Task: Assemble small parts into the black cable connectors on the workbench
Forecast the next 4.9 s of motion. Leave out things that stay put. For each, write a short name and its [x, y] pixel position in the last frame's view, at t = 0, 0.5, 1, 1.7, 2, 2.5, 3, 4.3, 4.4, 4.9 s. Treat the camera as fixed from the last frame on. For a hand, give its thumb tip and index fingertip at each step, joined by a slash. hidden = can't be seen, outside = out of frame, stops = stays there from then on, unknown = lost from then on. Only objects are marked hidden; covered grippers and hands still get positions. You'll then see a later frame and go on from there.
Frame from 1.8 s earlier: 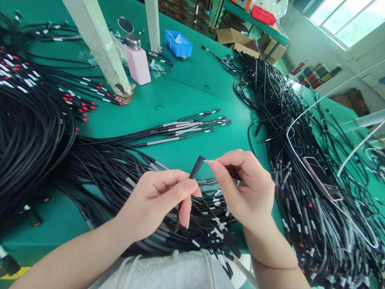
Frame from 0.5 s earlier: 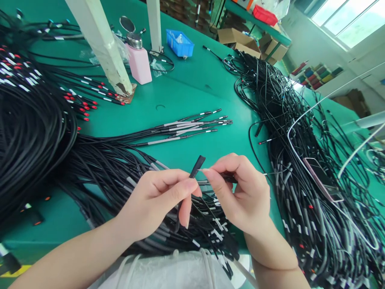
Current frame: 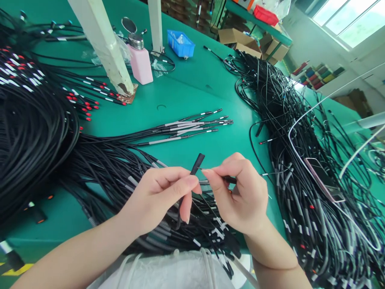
black cable with connector: [197, 165] [199, 167] [200, 166] [200, 168] [199, 168] [198, 168] [199, 169] [207, 175] [208, 177] [201, 166]
small metal blade tool: [226, 178] [225, 178] [236, 168] [237, 168] [228, 178] [227, 174] [231, 170] [223, 167] [224, 166] [227, 174]
left hand: [198, 179]/[198, 202] [200, 180]/[200, 204] [200, 180]/[200, 200] [200, 182]/[201, 203] [197, 182]/[199, 202] [197, 183]/[195, 208] [198, 183]/[196, 205] [211, 183]/[204, 210] [214, 196]/[197, 198] [200, 180]/[189, 199]
right hand: [206, 171]/[211, 181] [207, 168]/[213, 179] [221, 161]/[227, 173] [221, 163]/[229, 172] [208, 171]/[216, 180] [207, 169]/[216, 178] [214, 163]/[220, 173] [211, 167]/[204, 170] [210, 166]/[208, 174] [211, 167]/[210, 165]

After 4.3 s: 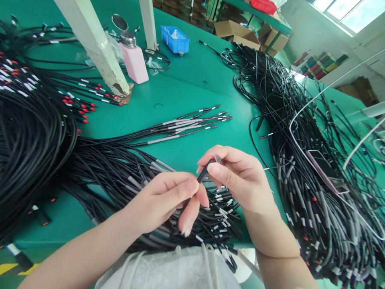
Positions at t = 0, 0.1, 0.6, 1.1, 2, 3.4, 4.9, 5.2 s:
black cable with connector: [203, 173] [205, 175] [198, 164] [195, 161] [197, 165] stops
small metal blade tool: [219, 164] [220, 163] [225, 171] [216, 177] [226, 169] stops
left hand: [207, 180]/[202, 208] [212, 193]/[196, 196] [198, 178]/[187, 196] [196, 174]/[186, 194] [196, 177]/[189, 197] [195, 177]/[186, 197] [194, 178]/[185, 197] [194, 180]/[185, 200]
right hand: [206, 164]/[201, 167] [205, 163]/[205, 171] [209, 164]/[206, 162] [199, 173]/[201, 178] [209, 164]/[212, 169] [209, 161]/[214, 169] [207, 161]/[213, 170] [211, 161]/[216, 170]

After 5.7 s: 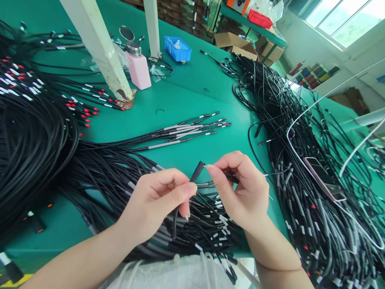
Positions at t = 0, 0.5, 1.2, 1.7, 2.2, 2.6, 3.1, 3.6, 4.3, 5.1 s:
small metal blade tool: [229, 175] [229, 175] [228, 175] [222, 177] [221, 177] [222, 179] [225, 180] [227, 179] [230, 174] [229, 175]
right hand: [210, 168]/[217, 176] [212, 167]/[217, 175] [210, 168]/[216, 176] [203, 174]/[210, 179] [212, 174]/[208, 179] [212, 175]/[207, 183] [214, 177]/[208, 184] [212, 175]/[214, 180] [215, 169]/[218, 174] [210, 168]/[215, 173]

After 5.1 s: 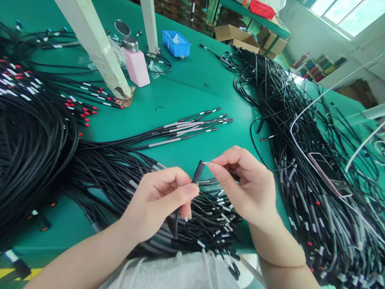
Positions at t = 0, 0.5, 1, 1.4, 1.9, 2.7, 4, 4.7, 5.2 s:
black cable with connector: [198, 172] [198, 171] [197, 171] [198, 174] [197, 168] [203, 177] [200, 188] [197, 186] [200, 190]
small metal blade tool: [230, 173] [231, 171] [228, 174] [228, 179] [234, 162] [221, 167] [225, 181] [221, 181] [227, 185]
left hand: [199, 187]/[186, 204] [198, 184]/[187, 202] [199, 185]/[186, 204] [200, 184]/[185, 203] [201, 182]/[184, 202] [210, 192]/[191, 203] [201, 194]/[192, 207] [201, 195]/[188, 206] [201, 192]/[194, 208]
right hand: [211, 166]/[215, 170] [213, 166]/[218, 171] [214, 170]/[210, 174] [215, 169]/[210, 173] [222, 161]/[221, 161] [204, 173]/[209, 167] [203, 190]/[196, 188] [203, 188]/[198, 184] [206, 194]/[199, 191]

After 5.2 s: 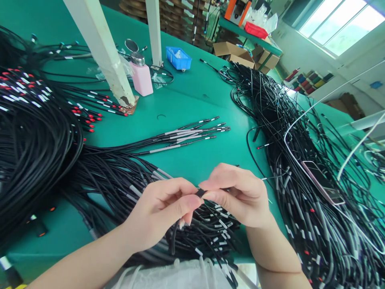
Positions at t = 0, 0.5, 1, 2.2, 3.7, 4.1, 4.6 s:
right hand: [206, 197]/[200, 194] [206, 197]/[198, 194] [205, 193]/[196, 192] [203, 189]/[198, 189] [205, 191]/[203, 194] [205, 193]/[201, 192] [203, 197]/[198, 190]

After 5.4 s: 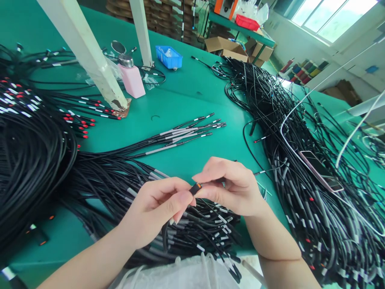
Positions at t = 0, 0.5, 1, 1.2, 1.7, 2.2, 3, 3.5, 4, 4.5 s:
black cable with connector: [194, 189] [194, 187] [194, 188] [193, 191] [194, 190] [193, 186] [193, 185] [191, 185] [189, 186] [187, 180]
small metal blade tool: [218, 181] [217, 180] [218, 182] [218, 184] [219, 184] [215, 179] [215, 177] [214, 174] [211, 179] [210, 181]
left hand: [192, 190]/[192, 209] [190, 191]/[188, 207] [190, 190]/[191, 208] [190, 190]/[196, 207] [192, 189]/[196, 208] [193, 190]/[186, 205] [197, 180]/[185, 214] [198, 190]/[179, 202] [197, 194]/[177, 201] [195, 191]/[174, 195]
right hand: [198, 195]/[195, 188] [195, 194]/[195, 187] [197, 194]/[193, 191] [198, 195]/[195, 196] [199, 195]/[195, 196] [195, 191]/[193, 186] [196, 189]/[192, 184] [199, 183]/[193, 176] [193, 187]/[190, 184] [202, 177]/[193, 170]

